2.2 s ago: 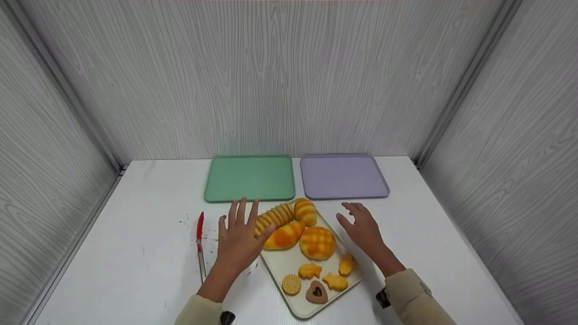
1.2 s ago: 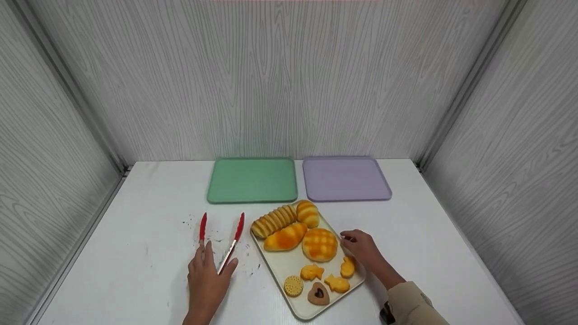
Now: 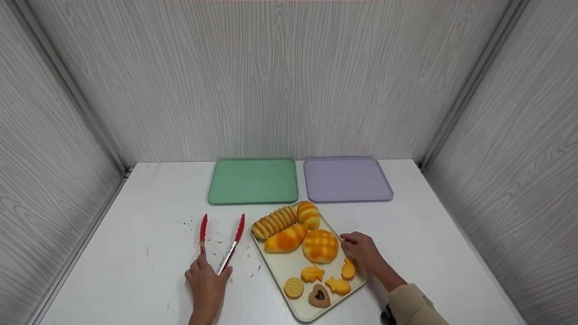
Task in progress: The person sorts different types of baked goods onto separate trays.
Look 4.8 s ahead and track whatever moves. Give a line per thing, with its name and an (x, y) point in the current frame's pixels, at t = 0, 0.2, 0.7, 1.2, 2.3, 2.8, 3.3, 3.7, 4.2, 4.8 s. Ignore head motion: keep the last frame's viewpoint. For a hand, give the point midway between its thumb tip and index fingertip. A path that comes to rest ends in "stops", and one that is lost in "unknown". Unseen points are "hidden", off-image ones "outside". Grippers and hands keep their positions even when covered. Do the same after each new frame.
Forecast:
red-tipped metal tongs: (218, 247) (218, 247) (219, 246) (234, 243) (244, 237) (246, 238) (246, 239) (246, 240) (240, 235) (227, 218)
long ridged bread roll: (275, 222) (275, 222) (275, 222) (275, 222) (275, 222) (275, 222) (275, 222) (274, 222) (268, 216) (245, 194)
left hand: (212, 258) (211, 256) (208, 254) (220, 250) (229, 240) (231, 240) (230, 240) (230, 241) (225, 239) (214, 224)

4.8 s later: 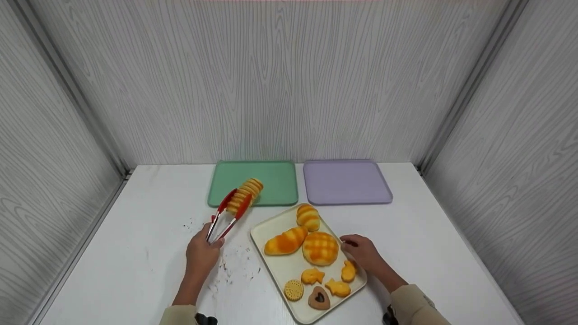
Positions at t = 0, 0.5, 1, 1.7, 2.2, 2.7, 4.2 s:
red-tipped metal tongs: (227, 218) (217, 207) (214, 205) (217, 197) (218, 193) (217, 192) (258, 257)
long ridged bread roll: (245, 196) (228, 188) (222, 187) (223, 181) stops
left hand: (213, 226) (207, 216) (205, 213) (211, 204) (211, 201) (210, 198) (237, 261)

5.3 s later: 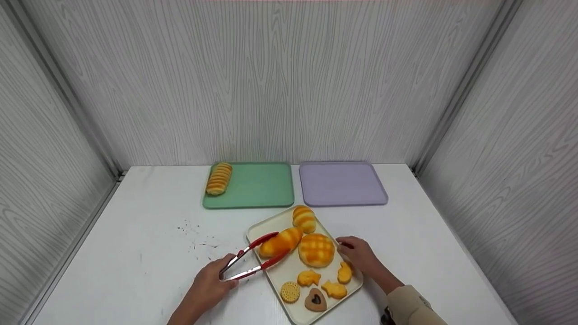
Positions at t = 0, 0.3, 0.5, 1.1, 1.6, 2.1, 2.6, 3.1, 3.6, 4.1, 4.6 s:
red-tipped metal tongs: (252, 259) (243, 248) (237, 239) (229, 220) (232, 213) (233, 208) (235, 201) (236, 196) (235, 197) (233, 197) (258, 219)
orange tapered croissant: (281, 243) (270, 227) (258, 215) (238, 198) (239, 193) (241, 189) (241, 184) stops
left hand: (233, 263) (228, 255) (222, 247) (216, 229) (220, 219) (223, 214) (227, 205) (227, 201) (225, 200) (222, 203) (241, 225)

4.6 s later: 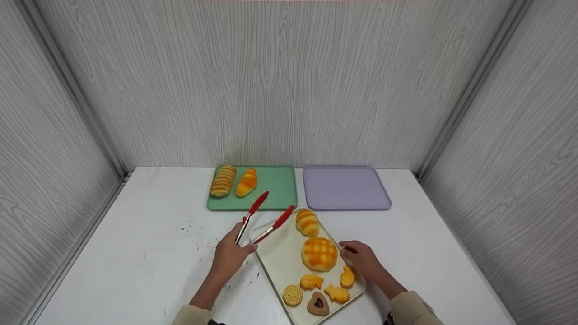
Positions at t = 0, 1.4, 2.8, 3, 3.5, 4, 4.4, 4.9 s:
red-tipped metal tongs: (262, 222) (293, 265) (266, 221) (266, 216) (268, 208) (271, 197) (272, 190) (273, 189)
round crosshatched bun: (320, 254) (319, 253) (281, 203) (278, 200) (277, 195) (278, 185) (279, 179) (281, 179)
left hand: (245, 228) (276, 267) (250, 227) (251, 222) (254, 212) (259, 199) (261, 190) (261, 188)

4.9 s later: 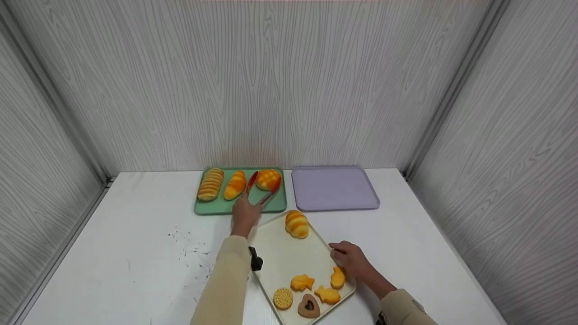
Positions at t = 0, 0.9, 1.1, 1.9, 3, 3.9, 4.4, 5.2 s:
red-tipped metal tongs: (261, 191) (267, 203) (268, 215) (283, 254) (274, 241) (257, 220) (253, 212) (249, 208)
short striped bread roll: (297, 224) (297, 224) (297, 224) (297, 224) (289, 223) (276, 205) (272, 200) (269, 198)
left hand: (249, 191) (251, 207) (252, 218) (265, 258) (258, 246) (242, 223) (239, 213) (233, 208)

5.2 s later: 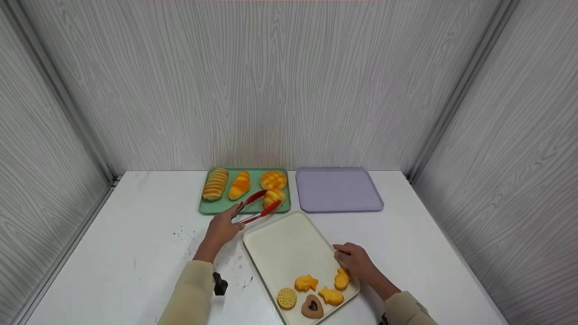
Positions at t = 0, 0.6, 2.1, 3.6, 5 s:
red-tipped metal tongs: (254, 209) (249, 207) (269, 285) (271, 275) (284, 236)
fish-shaped cookie: (306, 283) (306, 283) (306, 283) (300, 265) (309, 223)
left hand: (238, 208) (233, 210) (255, 285) (255, 275) (270, 235)

